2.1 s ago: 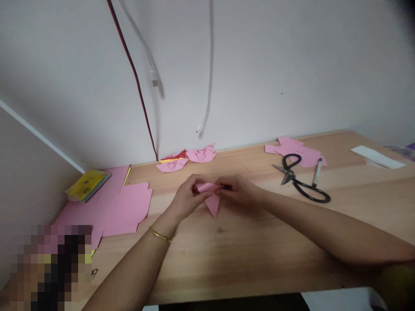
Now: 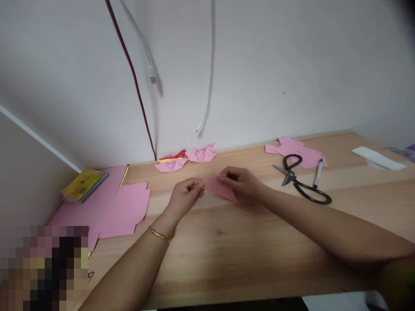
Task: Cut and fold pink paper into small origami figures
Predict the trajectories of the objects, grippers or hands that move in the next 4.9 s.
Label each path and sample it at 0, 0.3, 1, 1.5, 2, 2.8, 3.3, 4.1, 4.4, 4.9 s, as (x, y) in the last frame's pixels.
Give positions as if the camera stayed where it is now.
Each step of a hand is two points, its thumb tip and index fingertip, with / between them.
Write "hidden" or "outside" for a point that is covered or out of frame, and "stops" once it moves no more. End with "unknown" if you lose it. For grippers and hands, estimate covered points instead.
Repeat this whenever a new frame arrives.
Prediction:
folded pink paper triangle: (219, 187) (217, 187) (207, 184) (208, 188) (205, 193) (208, 189) (212, 182) stops
left hand: (207, 183)/(206, 188) (199, 179)/(199, 184) (205, 182)/(205, 186) (206, 184)/(211, 186) (204, 183)/(212, 187) (213, 194)/(216, 189) (208, 187)/(208, 185) (208, 188)/(210, 185) (209, 188)/(211, 184) (206, 187)/(209, 190)
right hand: (221, 178)/(223, 182) (222, 177)/(222, 184) (219, 181)/(216, 182) (220, 184)/(214, 181) (223, 189)/(210, 188) (217, 187)/(217, 189) (220, 179)/(223, 184) (220, 181)/(224, 186) (220, 181)/(224, 185) (222, 182)/(216, 181)

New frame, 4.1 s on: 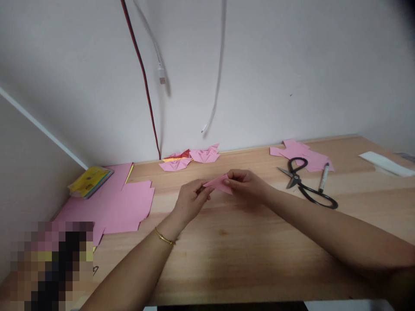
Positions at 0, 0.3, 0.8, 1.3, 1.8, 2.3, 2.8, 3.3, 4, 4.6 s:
folded pink paper triangle: (219, 184) (219, 185) (219, 183) (221, 186) (220, 186) (221, 186) (219, 192) (224, 191) (227, 191) (222, 198)
left hand: (212, 188)/(214, 185) (213, 188)/(215, 185) (210, 187)/(213, 190) (212, 189)/(214, 190) (210, 185)/(214, 190) (210, 186)/(214, 189) (215, 191)/(221, 189) (212, 188)/(216, 193) (216, 192)/(217, 185) (219, 192)/(219, 195)
right hand: (225, 182)/(228, 186) (224, 182)/(228, 186) (227, 183)/(220, 182) (227, 181)/(222, 182) (227, 180)/(222, 181) (227, 178)/(228, 182) (221, 191)/(226, 194) (225, 184)/(231, 187) (226, 183)/(230, 187) (222, 192)/(228, 196)

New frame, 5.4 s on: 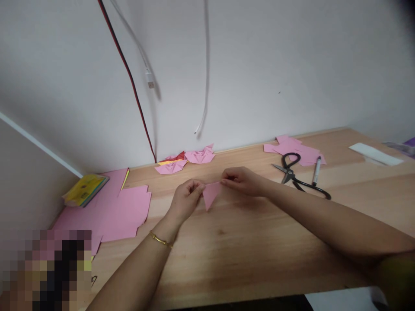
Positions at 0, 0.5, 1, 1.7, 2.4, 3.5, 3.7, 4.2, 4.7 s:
folded pink paper triangle: (211, 193) (219, 190) (224, 201) (213, 208) (216, 189) (215, 197) (207, 186) (208, 183) (217, 188)
left hand: (205, 185)/(203, 192) (211, 192)/(209, 197) (216, 196)/(219, 198) (210, 196)/(214, 198) (197, 186)/(197, 190) (209, 190)/(205, 197) (200, 182)/(198, 188) (213, 190)/(212, 185) (215, 194)/(224, 189)
right hand: (223, 182)/(227, 186) (219, 182)/(221, 184) (215, 190)/(220, 192) (216, 193)/(220, 198) (224, 177)/(232, 182) (233, 183)/(233, 185) (234, 169)/(234, 171) (220, 186)/(220, 185) (224, 194)/(228, 195)

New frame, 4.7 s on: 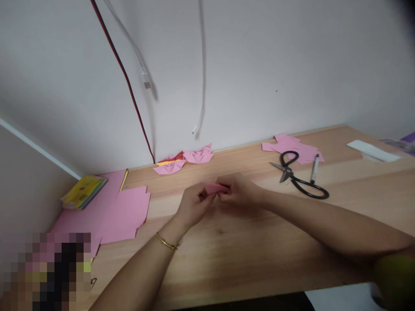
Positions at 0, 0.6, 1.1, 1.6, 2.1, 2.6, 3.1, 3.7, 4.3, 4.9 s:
folded pink paper triangle: (215, 188) (204, 182) (212, 187) (205, 181) (211, 182) (214, 182) (212, 181) (207, 179) (211, 181) (209, 186)
left hand: (214, 195)/(223, 189) (208, 188)/(205, 191) (214, 193)/(217, 189) (207, 188)/(204, 192) (209, 188)/(208, 187) (199, 181)/(199, 186) (214, 192)/(213, 194) (208, 188)/(205, 193) (213, 191)/(214, 193) (208, 194)/(212, 193)
right hand: (223, 194)/(226, 195) (222, 186)/(220, 180) (220, 193)/(220, 193) (224, 179)/(226, 181) (217, 188)/(219, 185) (216, 191)/(217, 192) (215, 190)/(216, 191) (219, 183)/(219, 179) (215, 188)/(214, 188) (224, 188)/(223, 190)

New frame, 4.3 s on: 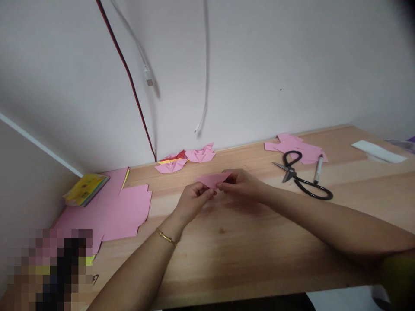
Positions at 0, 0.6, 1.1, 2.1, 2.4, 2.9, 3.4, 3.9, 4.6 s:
left hand: (215, 190)/(216, 192) (210, 193)/(214, 192) (212, 188)/(209, 193) (206, 183)/(201, 169) (211, 188)/(217, 186) (199, 190)/(202, 189) (193, 179)/(195, 181) (204, 183)/(204, 186) (207, 186)/(206, 193)
right hand: (217, 187)/(216, 187) (226, 187)/(225, 189) (221, 186)/(219, 183) (222, 179)/(222, 182) (218, 186)/(219, 188) (223, 179)/(226, 183) (226, 171)/(230, 175) (223, 174)/(220, 170) (230, 181)/(229, 183)

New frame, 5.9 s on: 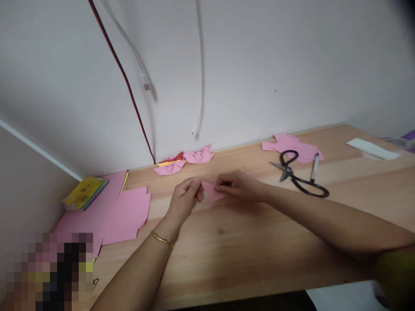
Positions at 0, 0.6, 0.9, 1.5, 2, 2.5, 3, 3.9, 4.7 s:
folded pink paper triangle: (211, 192) (218, 204) (220, 194) (220, 182) (222, 178) (211, 178) (205, 173) (209, 183) (212, 182)
left hand: (202, 181)/(203, 192) (211, 193)/(213, 196) (209, 197)/(209, 200) (212, 193)/(212, 196) (207, 186)/(207, 188) (206, 186)/(205, 192) (203, 182)/(202, 187) (200, 181)/(203, 188) (209, 188)/(215, 184)
right hand: (218, 188)/(220, 192) (215, 190)/(217, 192) (220, 179)/(222, 182) (221, 193)/(223, 194) (225, 189)/(228, 188) (227, 186)/(226, 187) (219, 182)/(219, 180) (221, 177)/(223, 182) (217, 187)/(214, 187)

